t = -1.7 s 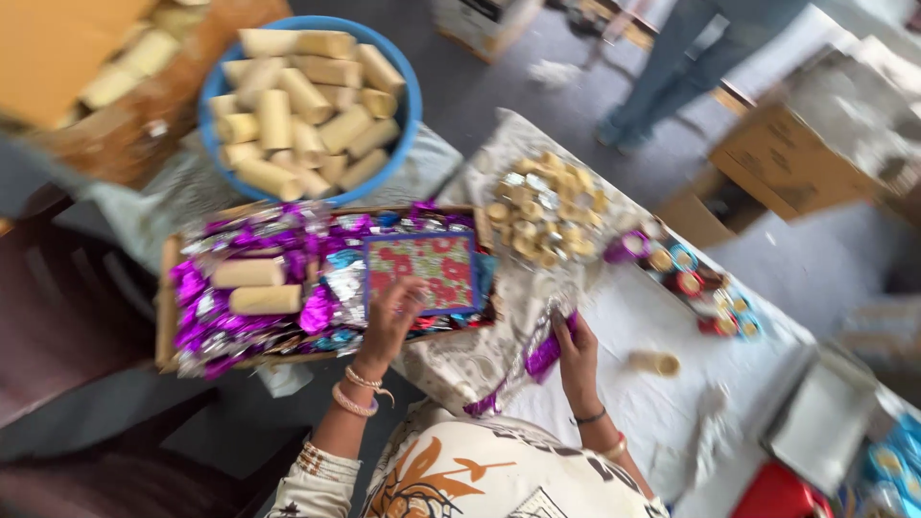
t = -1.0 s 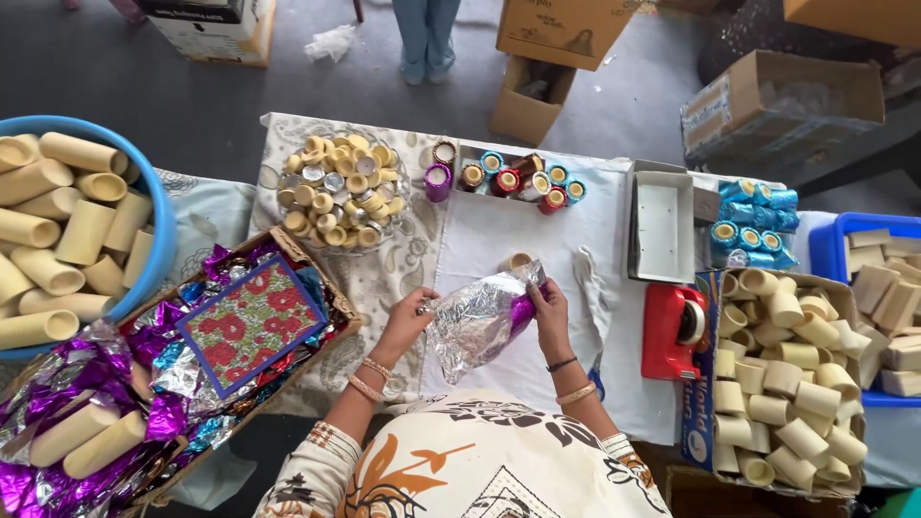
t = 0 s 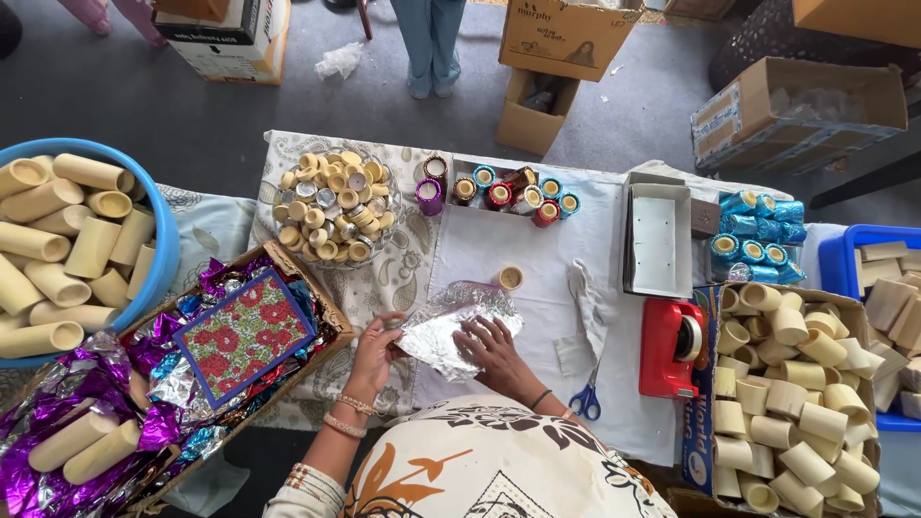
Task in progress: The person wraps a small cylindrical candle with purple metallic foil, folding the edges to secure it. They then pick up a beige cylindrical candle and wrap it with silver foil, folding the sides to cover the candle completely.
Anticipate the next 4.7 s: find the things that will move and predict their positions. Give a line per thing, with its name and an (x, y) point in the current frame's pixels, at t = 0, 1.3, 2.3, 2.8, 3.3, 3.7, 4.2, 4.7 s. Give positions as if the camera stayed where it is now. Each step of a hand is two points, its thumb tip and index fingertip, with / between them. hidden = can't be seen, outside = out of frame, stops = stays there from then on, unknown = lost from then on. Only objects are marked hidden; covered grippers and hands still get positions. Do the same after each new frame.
purple and silver foil sheet: (455, 328) (469, 329) (475, 314) (471, 328) stops
left hand: (400, 330)/(402, 315) (445, 307)/(437, 290) (453, 274)/(453, 265) (446, 302)/(455, 298) (433, 320)/(451, 312) (440, 329)/(440, 317) (441, 298)/(449, 284) (435, 284)/(439, 279)
right hand: (470, 373)/(454, 337) (485, 339)/(480, 315) (531, 293)/(550, 282) (522, 290)/(511, 292) (500, 308)/(509, 297) (501, 306)/(501, 296) (494, 320)/(485, 298) (481, 321)/(482, 297)

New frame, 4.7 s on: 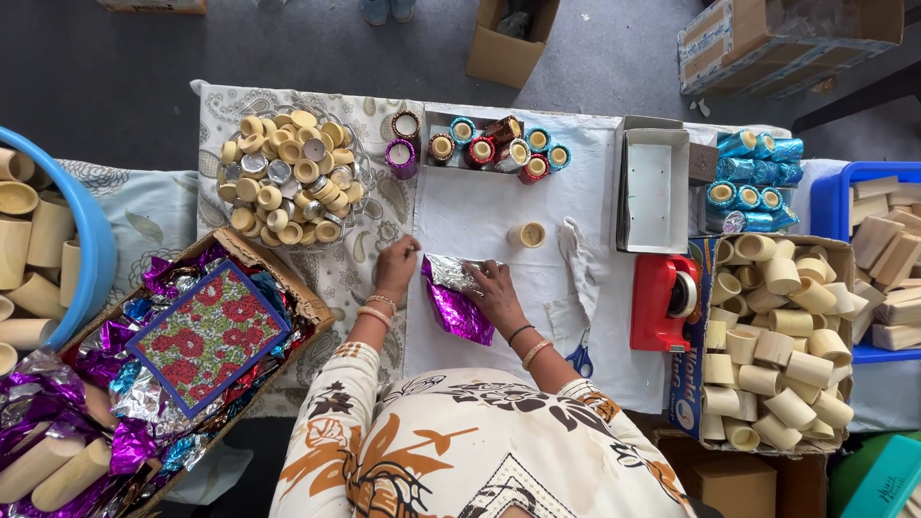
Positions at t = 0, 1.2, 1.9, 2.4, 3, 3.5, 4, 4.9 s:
purple and silver foil sheet: (456, 298) (466, 297) (459, 301) (460, 285) (462, 260) stops
left hand: (414, 253)/(417, 248) (449, 270)/(454, 263) (439, 284)/(458, 268) (422, 276)/(442, 258) (437, 284)/(438, 269) (448, 297)/(440, 276) (450, 289)/(450, 259) (447, 304)/(444, 262)
right hand: (465, 291)/(464, 266) (467, 304)/(451, 284) (477, 292)/(469, 265) (477, 297)/(487, 262) (486, 261)/(486, 244) (474, 280)/(463, 257) (458, 278)/(457, 258) (452, 293)/(452, 259)

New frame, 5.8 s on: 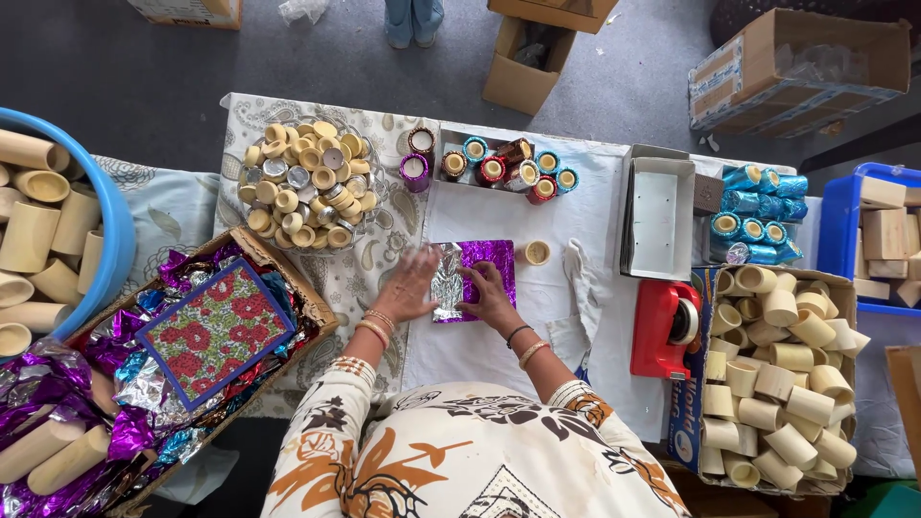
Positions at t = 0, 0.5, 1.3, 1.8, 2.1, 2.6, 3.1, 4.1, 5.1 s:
beige cylindrical candle: (534, 253) (534, 253) (445, 300) (470, 280) (468, 281) (465, 277) stops
left hand: (441, 305)/(440, 250) (448, 320)/(459, 264) (447, 321)/(457, 263) (446, 322)/(453, 258) (446, 321)/(451, 255) (437, 322)/(456, 305) (449, 325)/(458, 313) (447, 283)/(453, 277) (449, 288)/(453, 275)
right hand: (457, 307)/(458, 267) (507, 279)/(528, 270) (454, 313)/(455, 283) (484, 295)/(473, 264) (481, 292)/(470, 260) (473, 294)/(465, 261) (473, 294)/(462, 264) (467, 294)/(466, 267) (476, 277)/(467, 265)

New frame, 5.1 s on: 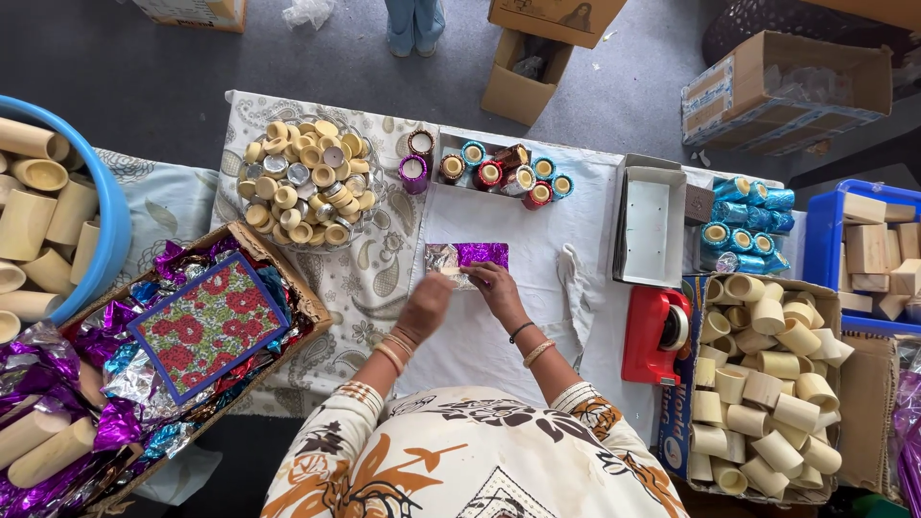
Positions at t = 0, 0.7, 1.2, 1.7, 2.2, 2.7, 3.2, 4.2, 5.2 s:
left hand: (443, 289)/(448, 277) (455, 310)/(462, 273) (453, 311)/(462, 273) (453, 308)/(463, 273) (450, 293)/(463, 273) (455, 280)/(464, 268) (456, 280)/(456, 267) (458, 299)/(467, 279) (447, 286)/(460, 271)
right hand: (470, 279)/(461, 266) (494, 267)/(491, 264) (501, 284)/(503, 281) (500, 256)/(503, 248) (454, 258)/(453, 245) (464, 270)/(460, 265) (471, 280)/(456, 272) (476, 294)/(470, 275) (674, 359)/(675, 358)

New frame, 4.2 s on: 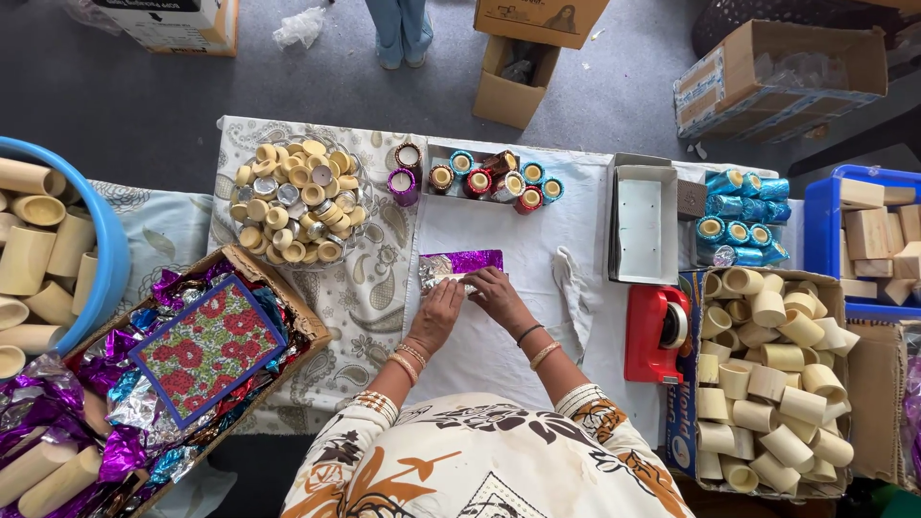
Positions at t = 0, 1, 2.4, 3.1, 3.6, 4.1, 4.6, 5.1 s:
left hand: (453, 305)/(461, 284) (442, 292)/(453, 276) (451, 290)/(479, 273) (454, 288)/(478, 269) (460, 288)/(473, 270) stops
right hand: (470, 298)/(464, 280) (673, 355)/(675, 354) (663, 374)/(667, 376) (639, 381)/(638, 383) (512, 303)/(510, 303) (482, 272)/(483, 278) (480, 272)/(491, 265) (482, 273)/(480, 266)

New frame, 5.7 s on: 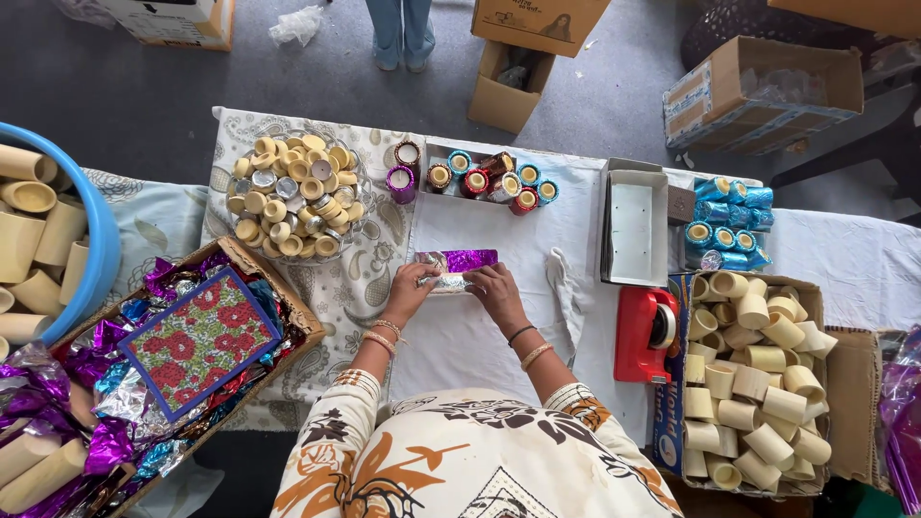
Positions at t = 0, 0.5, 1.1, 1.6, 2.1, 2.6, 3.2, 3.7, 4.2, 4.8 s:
right hand: (467, 288)/(464, 275) (468, 289)/(465, 276) (475, 287)/(474, 266) (666, 373)/(679, 374) (660, 370)/(667, 370) (662, 384)/(673, 387) (544, 351)/(548, 348) (447, 271)/(450, 270) (443, 276)/(450, 272) (452, 272)/(454, 260)

